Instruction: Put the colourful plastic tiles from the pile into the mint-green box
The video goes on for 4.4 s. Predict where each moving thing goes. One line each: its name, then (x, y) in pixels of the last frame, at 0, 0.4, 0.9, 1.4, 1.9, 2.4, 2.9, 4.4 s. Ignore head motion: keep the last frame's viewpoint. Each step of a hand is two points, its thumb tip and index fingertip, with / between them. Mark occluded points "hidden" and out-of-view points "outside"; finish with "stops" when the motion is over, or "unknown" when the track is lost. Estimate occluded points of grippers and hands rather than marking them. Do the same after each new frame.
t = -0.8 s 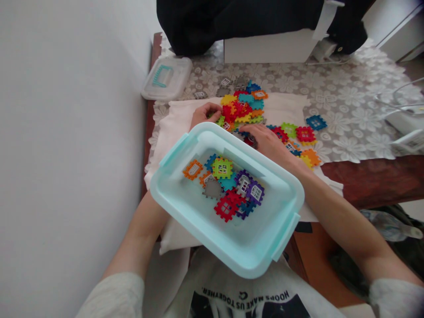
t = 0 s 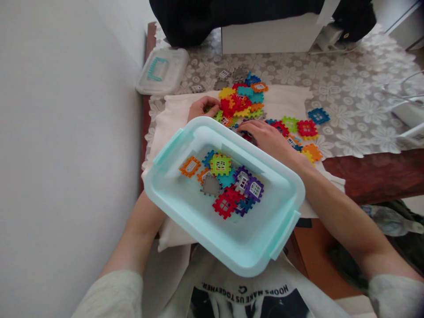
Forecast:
bunch of grey and blue tiles: hidden hidden hidden hidden hidden (251, 138) (260, 124) (260, 154)
right hand: (242, 142)/(234, 133) (243, 143)/(233, 133) (243, 145)/(234, 132) (244, 145)/(233, 132) (245, 145)/(232, 133) (245, 142)/(236, 137) (251, 127)/(245, 119) (273, 173)/(256, 143)

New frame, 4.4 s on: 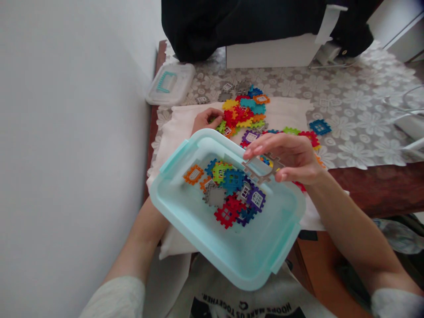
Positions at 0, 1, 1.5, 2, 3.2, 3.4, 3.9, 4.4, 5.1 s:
bunch of grey and blue tiles: (260, 167) (227, 177) stops
right hand: (274, 185)/(257, 156) (242, 150)/(239, 147) (242, 154)/(236, 150) (244, 156)/(243, 160) (242, 157)/(240, 154) (242, 158)/(237, 154) (243, 159)/(236, 155) (242, 159)/(236, 156) (241, 163)/(239, 164)

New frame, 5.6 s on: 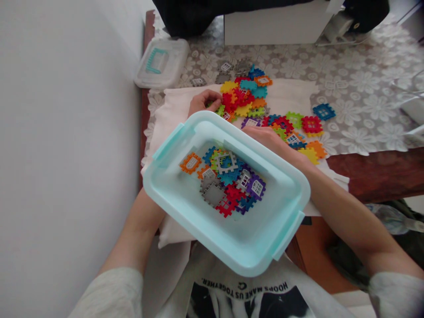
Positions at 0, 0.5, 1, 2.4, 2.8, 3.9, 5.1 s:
red and lime-green window tiles: hidden (251, 128) (259, 125) (261, 123) (259, 122) (254, 133) (268, 144)
right hand: (240, 147)/(235, 146) (246, 132)/(245, 124) (259, 123)/(259, 112) (266, 121)/(264, 107) (263, 123)/(260, 108) (257, 128)/(240, 127) (278, 151)/(260, 119)

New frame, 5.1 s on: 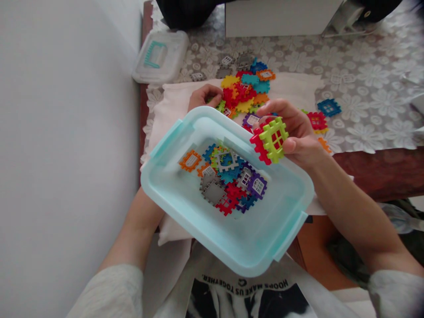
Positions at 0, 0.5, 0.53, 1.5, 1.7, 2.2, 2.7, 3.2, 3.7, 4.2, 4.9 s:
red and lime-green window tiles: (270, 140) (250, 178) stops
right hand: (281, 149)/(262, 114) (280, 122)/(259, 119) (275, 116)/(258, 114) (245, 138)/(233, 132) (243, 139)/(233, 132) (242, 138)/(236, 131) (241, 140)/(238, 131) (241, 147)/(235, 139) (236, 146)/(237, 140) (237, 146)/(239, 141) (243, 150)/(251, 151)

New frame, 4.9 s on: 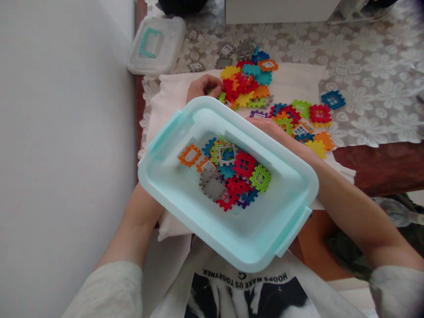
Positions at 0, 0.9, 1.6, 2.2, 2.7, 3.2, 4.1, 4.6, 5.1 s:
solid yellow tile: hidden (248, 100) (294, 70) (289, 75) (280, 76) (274, 86) (269, 110) (268, 129) (265, 127)
solid turquoise tile: hidden (264, 117) (292, 108) (293, 108) (285, 112) (283, 125) (273, 149) (260, 179) (260, 179)
right hand: (243, 144)/(252, 145) (253, 116)/(253, 112) (304, 99)/(314, 80) (300, 100)/(310, 76) (285, 108)/(298, 74) (288, 113)/(292, 89) (294, 121)/(288, 112) (295, 131)/(284, 129) (278, 134)/(271, 108)

